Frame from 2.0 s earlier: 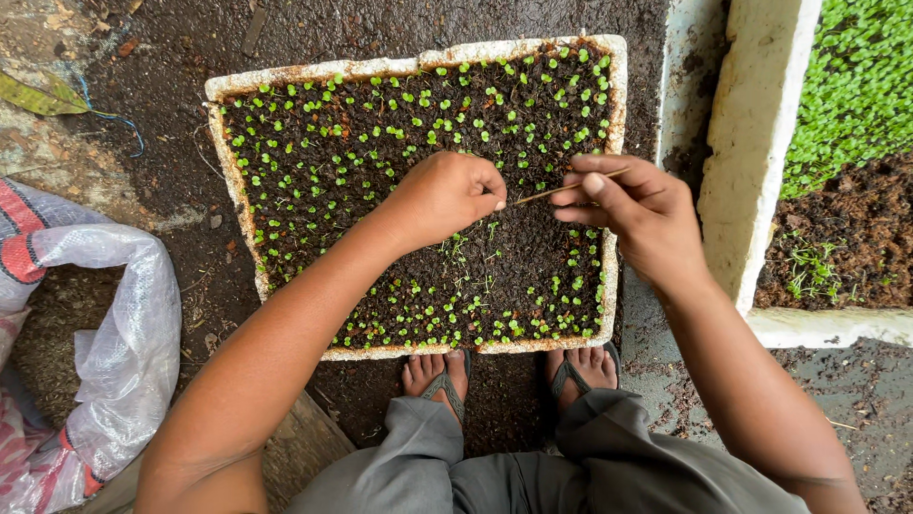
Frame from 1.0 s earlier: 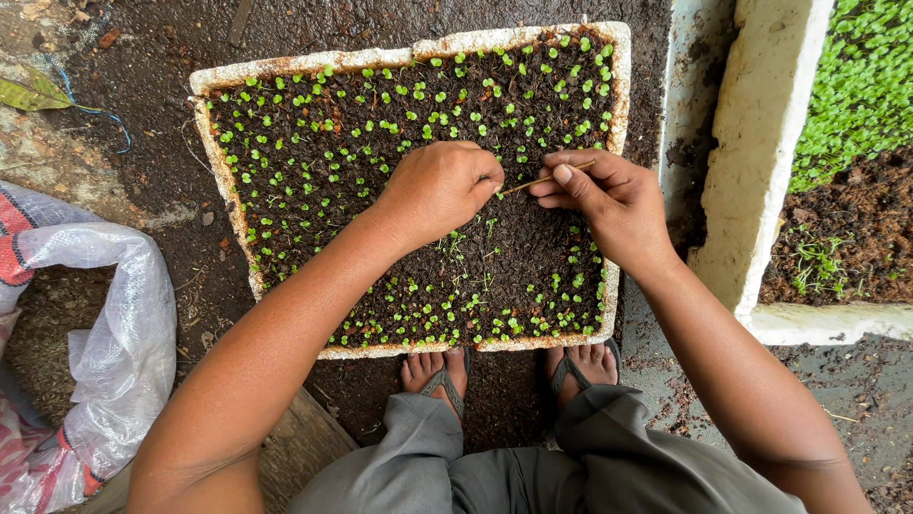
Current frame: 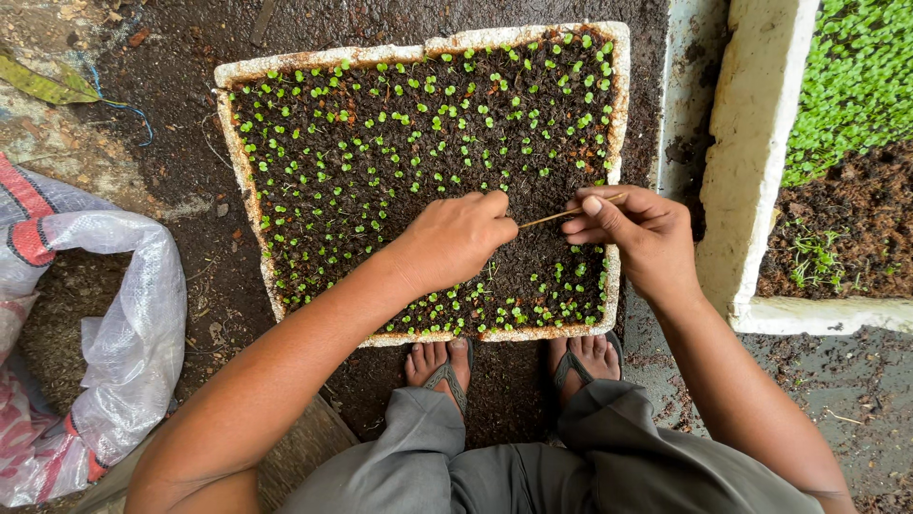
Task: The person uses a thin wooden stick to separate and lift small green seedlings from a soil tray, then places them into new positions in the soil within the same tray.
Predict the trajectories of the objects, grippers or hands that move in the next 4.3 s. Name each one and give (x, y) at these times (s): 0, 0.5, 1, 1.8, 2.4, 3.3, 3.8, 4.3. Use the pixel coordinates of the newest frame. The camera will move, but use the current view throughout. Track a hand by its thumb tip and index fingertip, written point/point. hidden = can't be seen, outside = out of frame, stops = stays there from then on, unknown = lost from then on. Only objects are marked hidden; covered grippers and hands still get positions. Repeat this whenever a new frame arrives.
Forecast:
thin wooden stick: (572, 211) (585, 203) (596, 178) (579, 167) (566, 171) (547, 204) (537, 200) (632, 177)
small green seedling: hidden hidden (501, 185) (524, 185) (528, 176) hidden hidden hidden
left hand: (497, 234)/(508, 239) (499, 224)/(503, 230) (486, 173)/(493, 177) (519, 170)/(515, 173) (509, 163)/(513, 167) (476, 202)/(478, 206) (476, 206)/(477, 208) (505, 191)/(517, 191)
right hand: (586, 202)/(579, 195) (605, 189)/(593, 183) (615, 173)/(613, 161) (593, 158)/(588, 153) (578, 165)/(572, 161) (561, 208)/(553, 190) (550, 200)/(543, 186) (654, 171)/(650, 159)

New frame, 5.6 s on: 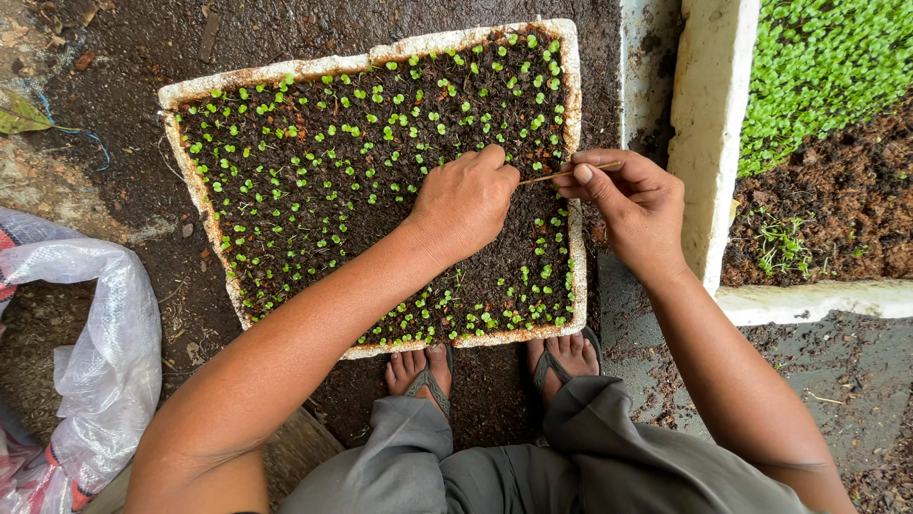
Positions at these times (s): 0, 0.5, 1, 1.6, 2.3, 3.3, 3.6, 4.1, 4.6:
thin wooden stick: (568, 173) (560, 179) (534, 216) (505, 224) (504, 234) (617, 164) (605, 157) (607, 156) (580, 166)
small green seedling: hidden hidden hidden hidden hidden (554, 186) (564, 168) (566, 167) hidden
left hand: (505, 186)/(504, 188) (445, 179)/(449, 180) (449, 215)/(455, 213) (446, 221)/(449, 230) (446, 233)/(447, 244) (514, 198)/(523, 208) (535, 168)/(542, 180) (545, 158)/(547, 166) (523, 145)/(542, 161)
right hand: (579, 168)/(574, 160) (569, 178)/(571, 169) (546, 218)/(541, 206) (514, 226)/(508, 213) (515, 229)/(511, 219) (633, 156)/(630, 146) (617, 145)/(613, 138) (609, 147)/(606, 140) (590, 158)/(589, 150)

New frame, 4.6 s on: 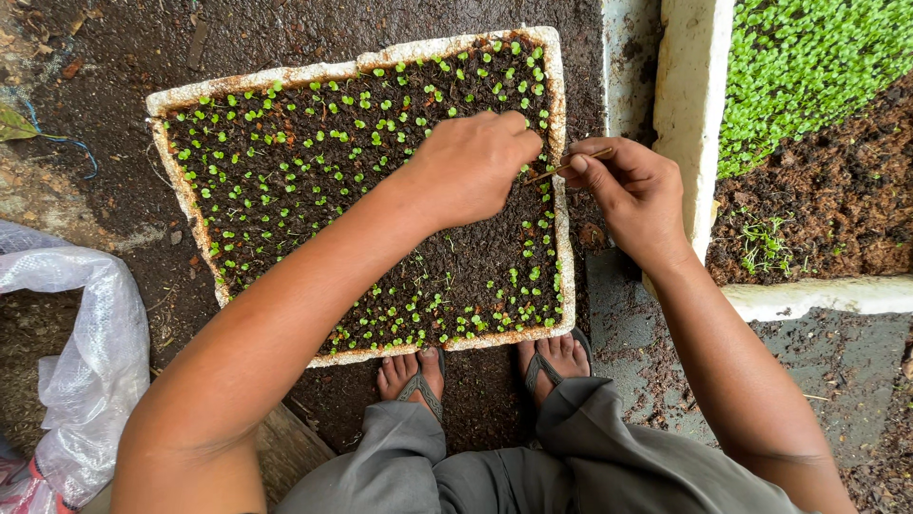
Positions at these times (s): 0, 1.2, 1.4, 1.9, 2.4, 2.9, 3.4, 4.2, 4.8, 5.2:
thin wooden stick: (565, 167) (559, 197) (516, 227) (594, 184) (644, 168) (588, 143) (555, 143) (557, 144) (557, 133) (557, 124)
left hand: (508, 147)/(527, 163) (362, 240)/(362, 224) (423, 236)/(435, 234) (437, 232)/(442, 232) (460, 158)/(452, 166) (479, 164)/(487, 175) (506, 140)/(507, 149) (502, 135)/(510, 144) (412, 172)/(417, 171) (387, 198)/(369, 203)
right hand: (574, 159)/(573, 152) (575, 194)/(573, 181) (528, 224)/(521, 215) (618, 186)/(616, 173) (671, 161)/(668, 153) (608, 130)/(603, 122) (563, 133)/(560, 128) (561, 134)/(557, 128) (524, 127)/(521, 127) (553, 112)/(564, 116)

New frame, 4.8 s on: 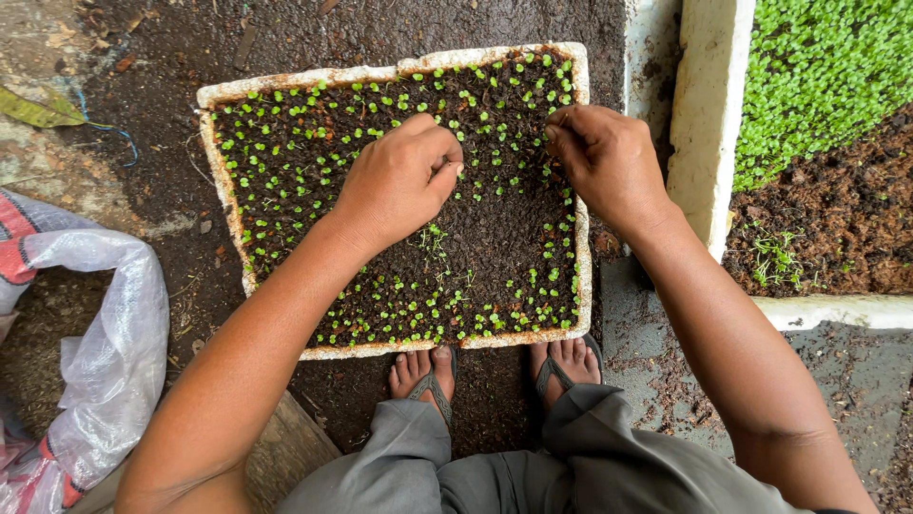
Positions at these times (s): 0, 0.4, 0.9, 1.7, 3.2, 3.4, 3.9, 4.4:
thin wooden stick: (587, 135) (589, 126) (549, 237) (589, 227) (460, 196) (420, 195) (404, 193) (404, 194)
small green seedling: hidden hidden hidden hidden (370, 228) (380, 204) hidden hidden
left hand: (447, 167)/(452, 166) (419, 192)/(402, 195) (461, 261)/(476, 265) (449, 240)/(461, 244) (354, 212)/(363, 216) (361, 204)/(373, 212) (356, 195)/(364, 201) (357, 197)/(364, 201)
right hand: (554, 130)/(552, 130) (585, 114)/(595, 118) (568, 230)/(562, 219) (603, 204)/(591, 196) (476, 186)/(473, 176) (432, 186)/(429, 178) (414, 186)/(410, 178) (413, 187)/(408, 179)

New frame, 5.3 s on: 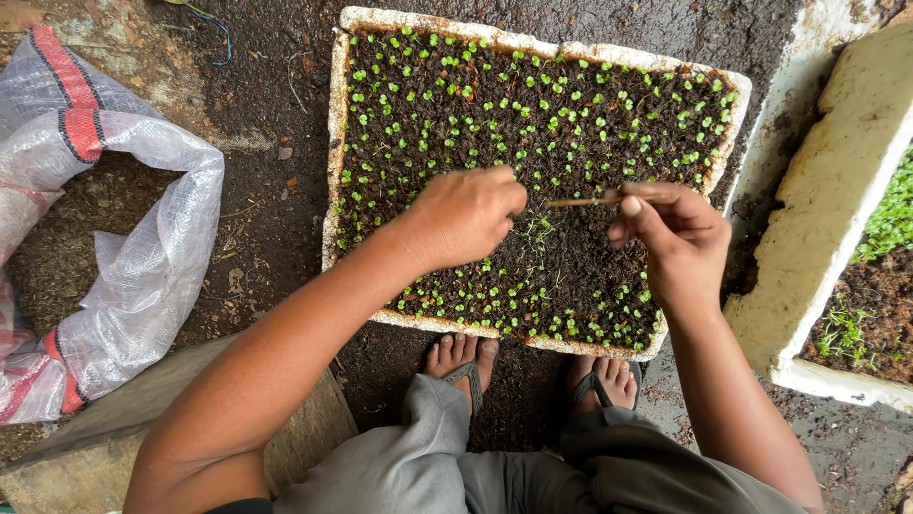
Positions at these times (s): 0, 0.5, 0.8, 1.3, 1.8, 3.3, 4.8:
thin wooden stick: (602, 201) (586, 229) (595, 228) (639, 219) (624, 212) (560, 183) (564, 186)
small green seedling: hidden hidden (542, 229) (549, 261) (500, 194) (526, 192) (515, 195)
left hand: (504, 217)/(511, 219) (521, 235)/(525, 228) (521, 234)/(525, 236) (544, 248)/(548, 255) (488, 182)/(496, 188) (526, 164)/(528, 175) (515, 173)/(509, 184)
right hand: (628, 203)/(624, 190) (601, 229)/(597, 220) (614, 225)/(611, 216) (663, 218)/(660, 205) (647, 204)/(638, 191) (564, 181)/(561, 175) (577, 179)/(578, 172)

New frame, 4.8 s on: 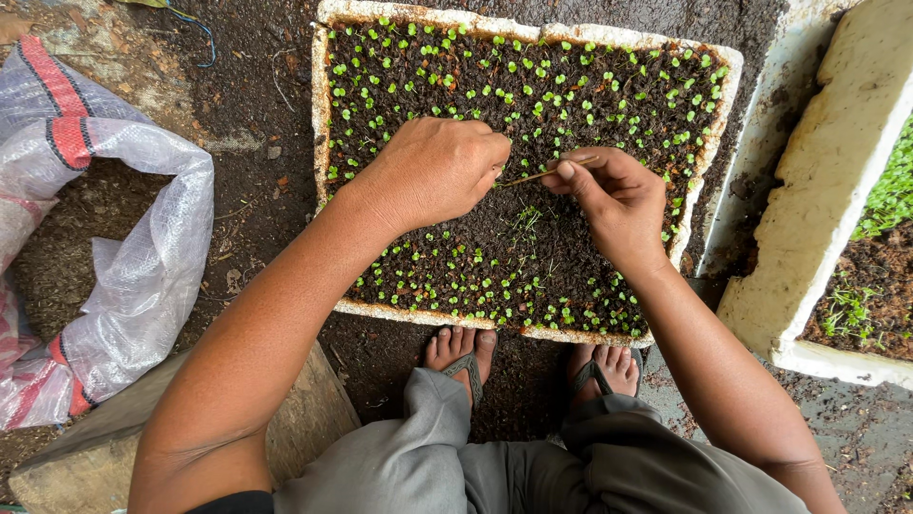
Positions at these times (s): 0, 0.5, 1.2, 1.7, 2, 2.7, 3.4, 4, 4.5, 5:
thin wooden stick: (548, 173) (544, 177) (612, 198) (610, 202) (609, 206) (574, 175) (570, 175) (568, 176) (564, 183) (610, 244)
left hand: (496, 162)/(491, 174) (487, 182)/(482, 191) (525, 213)/(529, 216) (545, 227)/(542, 217) (542, 220)/(546, 213) (512, 185)/(519, 193) (516, 175)/(514, 185) (516, 176)/(515, 180) (510, 156)/(511, 171) (531, 252)/(536, 259)
right hand: (561, 165)/(561, 159) (553, 172)/(554, 165) (632, 192)/(630, 184) (629, 192)/(629, 186) (625, 200)/(623, 192) (589, 167)/(588, 158) (585, 168)/(584, 158) (577, 171)/(579, 163) (572, 179)/(572, 172) (629, 242)/(622, 233)

